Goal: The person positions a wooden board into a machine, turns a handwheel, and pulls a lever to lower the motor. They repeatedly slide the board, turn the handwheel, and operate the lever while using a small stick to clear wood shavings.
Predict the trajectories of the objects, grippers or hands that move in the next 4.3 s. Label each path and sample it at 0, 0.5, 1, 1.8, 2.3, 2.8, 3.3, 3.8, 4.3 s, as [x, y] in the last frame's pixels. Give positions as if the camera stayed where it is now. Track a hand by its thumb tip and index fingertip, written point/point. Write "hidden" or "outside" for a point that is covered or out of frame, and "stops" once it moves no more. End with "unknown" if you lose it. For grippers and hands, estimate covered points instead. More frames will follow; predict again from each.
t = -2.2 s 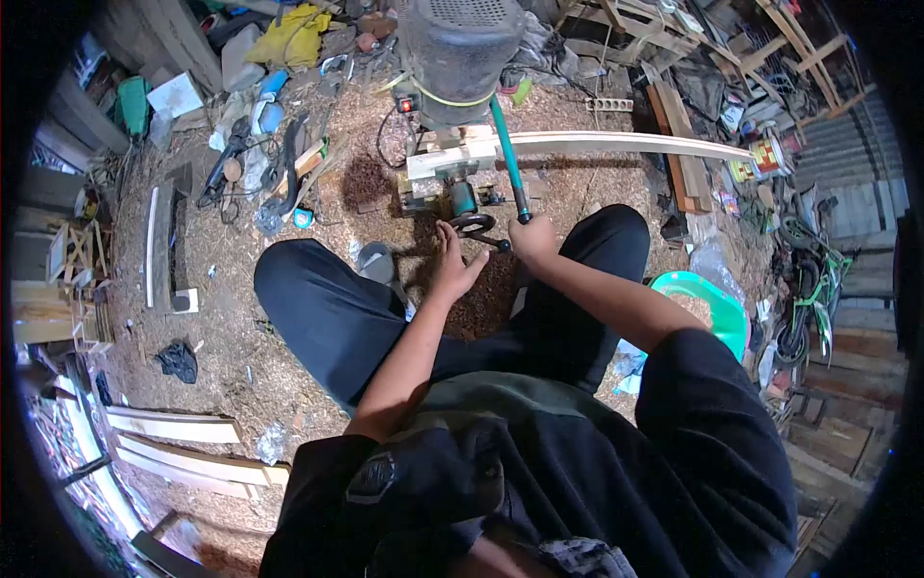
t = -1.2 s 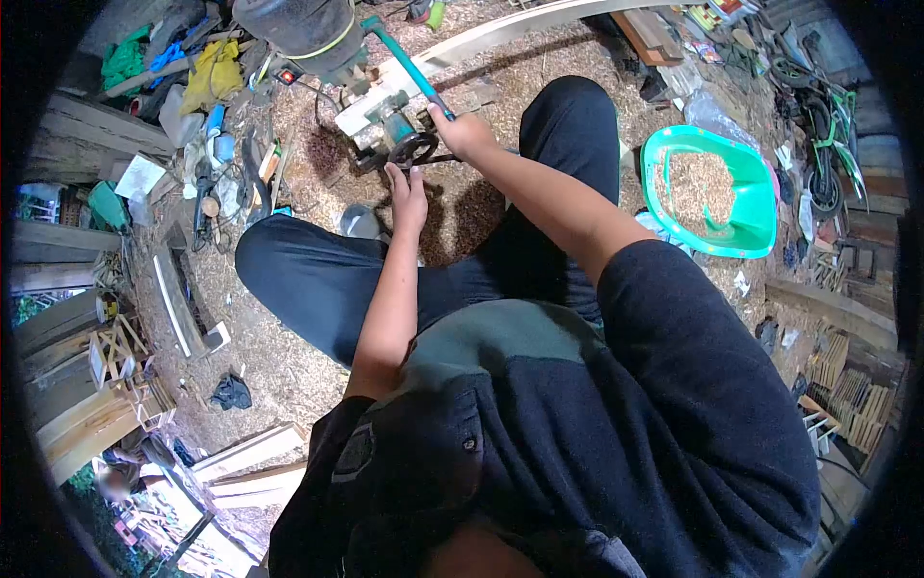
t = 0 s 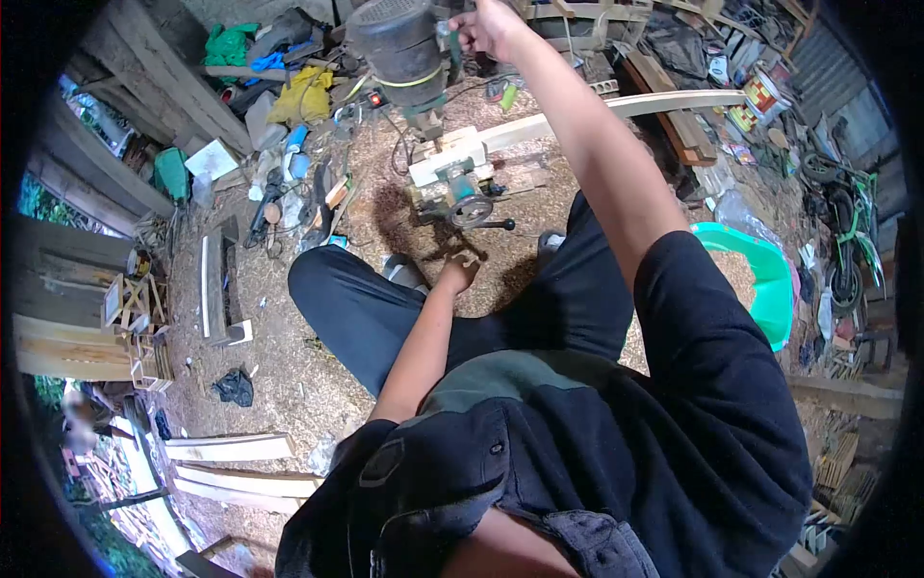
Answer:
thin wooden stick: hidden hidden hidden hidden hidden [536, 232] [531, 226] [531, 197] [457, 130]
left hand: [479, 263]/[462, 257] [483, 280]/[473, 276] [488, 275]/[475, 271] [496, 275]/[482, 269] [499, 278]/[489, 273] [508, 275]/[495, 270] [504, 273]/[493, 274] [519, 269]/[508, 264] [501, 288]/[509, 276]
right hand: outside/[449, 16] [526, 207]/[526, 218] [501, 189]/[506, 184] [454, 26]/[452, 18] [486, 138]/[492, 140] [523, 249]/[527, 249] [531, 242]/[530, 236] [537, 189]/[543, 188] [472, 118]/[474, 117]

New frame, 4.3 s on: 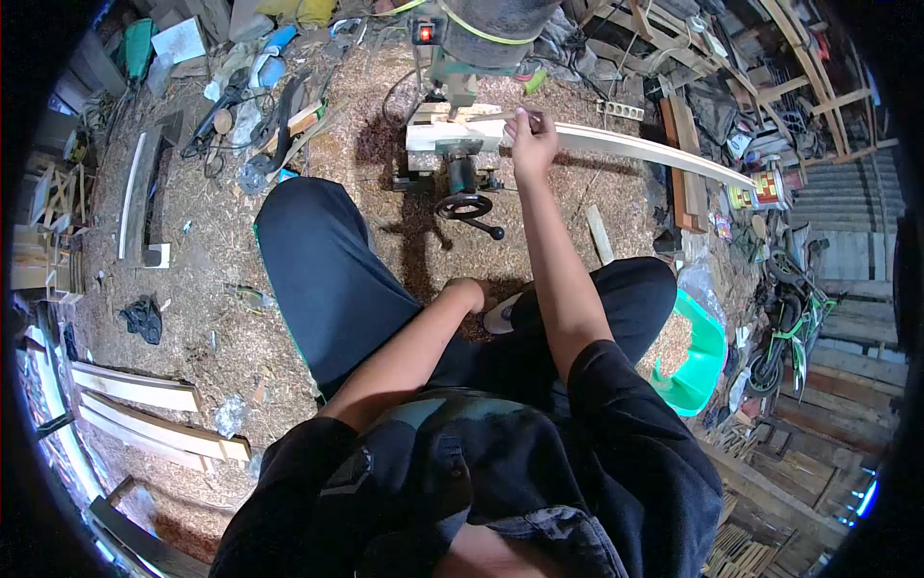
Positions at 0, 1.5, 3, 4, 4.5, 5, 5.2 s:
thin wooden stick: [495, 116] [470, 104] [477, 110] hidden hidden hidden hidden
black ball-knob lever: [489, 230] [489, 230] [489, 230] [483, 229] [477, 227] [471, 227] [466, 226]
left hand: [473, 309]/[482, 294] [459, 279]/[460, 277] [461, 275]/[459, 273] [449, 229]/[440, 224] [434, 208]/[419, 199] [407, 190]/[423, 196] [405, 191]/[425, 200]
right hand: [522, 111]/[522, 109] [479, 105]/[479, 107] [490, 111]/[491, 109] [481, 225]/[484, 243] [476, 232]/[486, 237] [460, 234]/[470, 229] [458, 236]/[471, 236]

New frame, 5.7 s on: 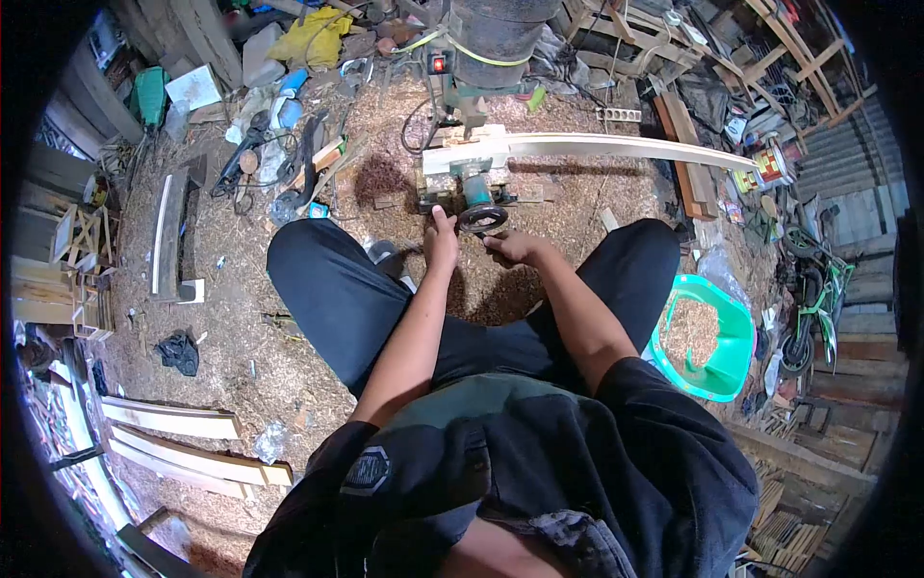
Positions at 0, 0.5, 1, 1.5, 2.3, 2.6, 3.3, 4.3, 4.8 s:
green machine lever with black grip: hidden hidden hidden hidden outside outside [577, 4] [588, 56] [549, 98]
left hand: [435, 207]/[454, 219] [435, 211]/[441, 218] [425, 214]/[438, 222] [443, 217]/[453, 228] [499, 243]/[498, 215] [508, 248]/[504, 205] [500, 250]/[503, 204] stops
right hand: [480, 239]/[485, 254] [489, 240]/[498, 254] [480, 243]/[490, 255] [471, 245]/[476, 255] outside outside outside [646, 29]/[625, 40] [585, 136]/[557, 107]

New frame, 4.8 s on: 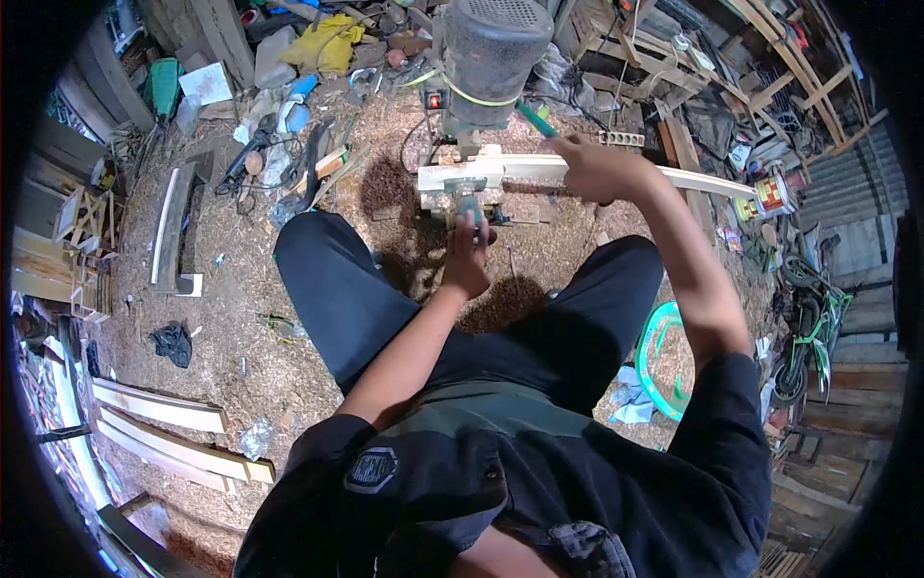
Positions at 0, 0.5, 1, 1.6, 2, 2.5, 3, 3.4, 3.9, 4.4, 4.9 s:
green machine lever with black grip: [540, 124] [534, 159] [528, 170] [529, 166] [527, 171] [526, 170] [584, 92] [562, 42] [547, 26] stops
left hand: [494, 268]/[489, 219] [485, 265]/[436, 227] [486, 266]/[444, 248] [494, 261]/[446, 244] [486, 262]/[438, 240] [494, 261]/[440, 229] [474, 241]/[439, 231] [481, 262]/[441, 228] [480, 265]/[444, 242] [476, 261]/[431, 235] [485, 258]/[435, 236]
right hand: [573, 163]/[547, 133] [542, 206]/[554, 198] [528, 226]/[540, 227] [532, 234]/[538, 243] [528, 235]/[533, 242] [523, 232]/[531, 240] [637, 86]/[588, 79] [557, 33]/[542, 47] [545, 42]/[535, 50] [516, 214]/[509, 219] [520, 209]/[511, 216]

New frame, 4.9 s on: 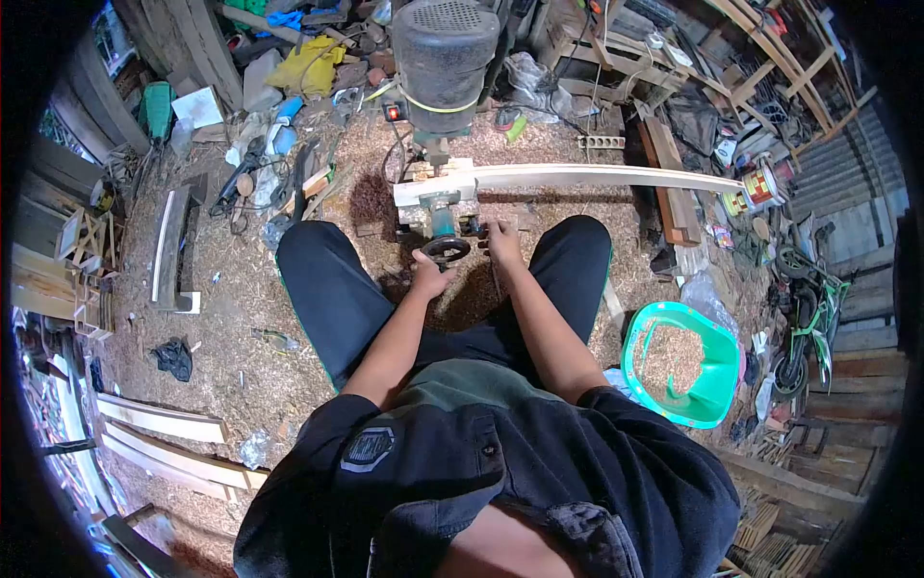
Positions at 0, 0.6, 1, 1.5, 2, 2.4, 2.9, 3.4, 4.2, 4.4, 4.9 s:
green machine lever with black grip: [501, 40] [501, 40] [501, 40] [501, 40] [501, 40] [517, 40] [518, 86] [501, 141] [492, 166] [495, 169] [492, 175]
left hand: [459, 269]/[412, 250] [443, 270]/[410, 259] [453, 271]/[433, 277] [456, 271]/[439, 276] [458, 237]/[447, 211] [463, 259]/[447, 223] [465, 258]/[445, 222] [462, 256]/[445, 222] [463, 248]/[447, 227] [456, 247]/[443, 226] [457, 257]/[434, 229]
right hand: [490, 219]/[482, 227] [476, 231]/[473, 239] [481, 237]/[479, 242] [490, 243]/[490, 249] [526, 44]/[533, 35] outside [564, 45]/[545, 59] [544, 192]/[535, 192] [497, 220]/[515, 204] [500, 226]/[512, 219] [498, 237]/[509, 239]

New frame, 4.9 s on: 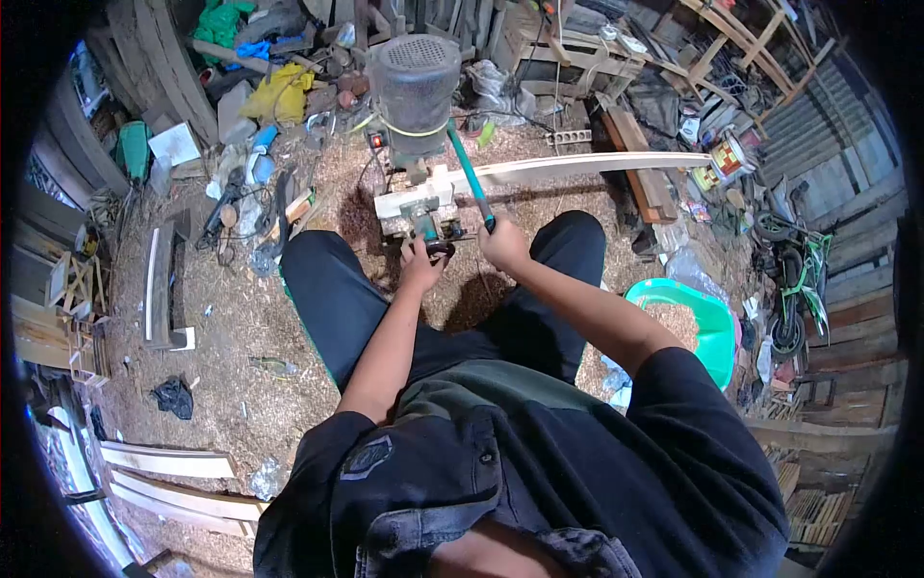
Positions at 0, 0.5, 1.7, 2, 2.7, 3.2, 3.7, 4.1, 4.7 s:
green machine lever with black grip: [469, 173] [467, 175] [465, 179] [462, 181] [476, 145] [485, 74] [465, 47] stops
left hand: [445, 256]/[420, 233] [440, 272]/[403, 249] [437, 275]/[421, 282] [442, 274]/[430, 277] [444, 275]/[428, 275] [438, 275]/[419, 282] [436, 276]/[419, 280] [433, 273]/[417, 278] [423, 277]/[409, 284]
right hand: [483, 229]/[493, 230] [481, 234]/[490, 234] [480, 242]/[490, 251] [481, 243]/[489, 250] [501, 180]/[492, 159] [487, 80]/[472, 82] [472, 94]/[463, 100] [472, 232]/[472, 238] [469, 237]/[468, 243]

